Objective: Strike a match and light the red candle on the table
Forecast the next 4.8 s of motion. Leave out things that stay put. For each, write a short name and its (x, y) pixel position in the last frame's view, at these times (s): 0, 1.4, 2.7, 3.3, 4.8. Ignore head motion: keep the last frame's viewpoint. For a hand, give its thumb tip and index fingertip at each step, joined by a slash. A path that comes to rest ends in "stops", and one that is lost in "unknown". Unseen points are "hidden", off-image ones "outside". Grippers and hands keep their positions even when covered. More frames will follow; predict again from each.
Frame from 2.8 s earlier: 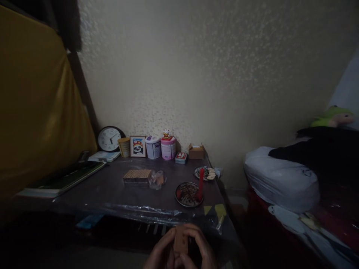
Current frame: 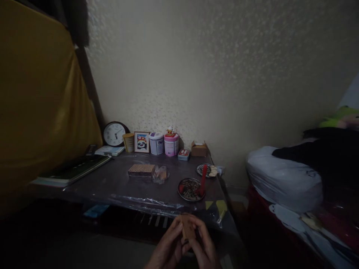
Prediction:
small brown matchbox: (187, 229) (188, 239) (184, 243) (186, 241) (184, 239)
left hand: (184, 224)/(188, 218) (184, 228)/(196, 231) (183, 231)/(192, 229) (188, 232)/(192, 230) (185, 232)/(187, 220)
right hand: (191, 233)/(189, 219) (199, 223)/(197, 228) (194, 235)/(190, 239) (195, 236)/(194, 244) (193, 230)/(194, 235)

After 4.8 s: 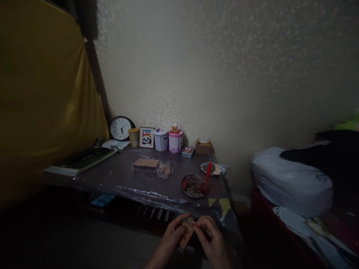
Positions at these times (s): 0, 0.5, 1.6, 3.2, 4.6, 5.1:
small brown matchbox: (187, 233) (190, 232) (193, 230) (192, 231) (205, 217) (197, 216)
wooden matchstick: hidden hidden hidden hidden (234, 193) (213, 208)
left hand: (188, 226)/(190, 216) (191, 230)/(192, 215) (189, 236)/(192, 214) (190, 244)/(193, 214) (202, 223)/(205, 205) (194, 218)/(196, 211)
right hand: (196, 226)/(197, 230) (199, 222)/(200, 226) (201, 222)/(201, 223) unknown

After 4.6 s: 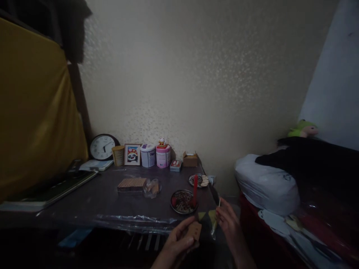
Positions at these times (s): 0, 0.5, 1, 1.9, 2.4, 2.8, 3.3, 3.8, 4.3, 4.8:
small brown matchbox: (194, 232) (187, 233) (188, 235) (187, 228) (186, 227) (187, 226) stops
wooden matchstick: (219, 203) (201, 221) (196, 224) (198, 221) (193, 222) stops
left hand: (191, 239)/(194, 219) (184, 235)/(186, 227) (192, 242)/(192, 231) (184, 230)/(186, 226) (184, 230)/(185, 226) (184, 230)/(185, 223) (183, 230)/(184, 224) stops
right hand: (220, 208)/(220, 200) (199, 223)/(199, 220) (197, 227)/(195, 224) (204, 222)/(203, 222) (199, 227)/(196, 224) stops

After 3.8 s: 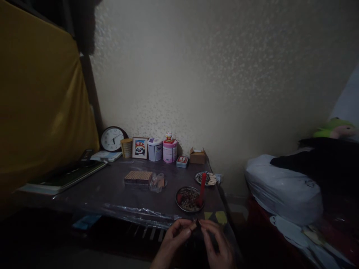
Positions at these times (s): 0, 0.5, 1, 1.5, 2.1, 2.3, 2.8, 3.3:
wooden matchstick: (199, 222) (198, 222) (198, 221) (198, 221) (200, 223) (200, 222) (208, 220) (201, 224)
right hand: (205, 232)/(201, 227) (205, 232)/(201, 227) (205, 232)/(201, 229) (205, 232)/(201, 228) (206, 231)/(202, 228) (207, 230)/(202, 227) (212, 224)/(209, 221) (207, 228)/(204, 226)

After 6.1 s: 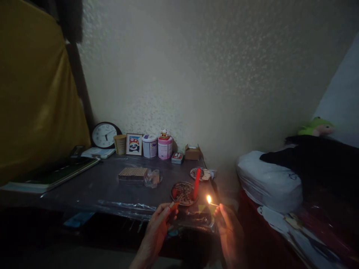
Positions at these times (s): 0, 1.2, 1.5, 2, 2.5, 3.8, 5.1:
wooden matchstick: (214, 205) (211, 181) (209, 176) (206, 170) stops
right hand: (223, 210)/(220, 207) (218, 185)/(219, 185) (216, 178)/(216, 179) (213, 172)/(213, 173) stops

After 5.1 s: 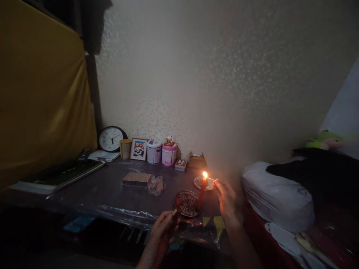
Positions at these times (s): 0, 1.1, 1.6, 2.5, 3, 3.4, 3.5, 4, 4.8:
wooden matchstick: (210, 179) (213, 179) (210, 179) (210, 178) (211, 179) (211, 178) (212, 177) (231, 198) (238, 206)
right hand: (216, 182)/(217, 182) (217, 183)/(217, 183) (214, 181)/(214, 182) (214, 181)/(215, 182) (215, 181)/(215, 182) (215, 180)/(216, 181) (217, 180)/(218, 181) (241, 197)/(241, 203) (243, 209)/(243, 210)

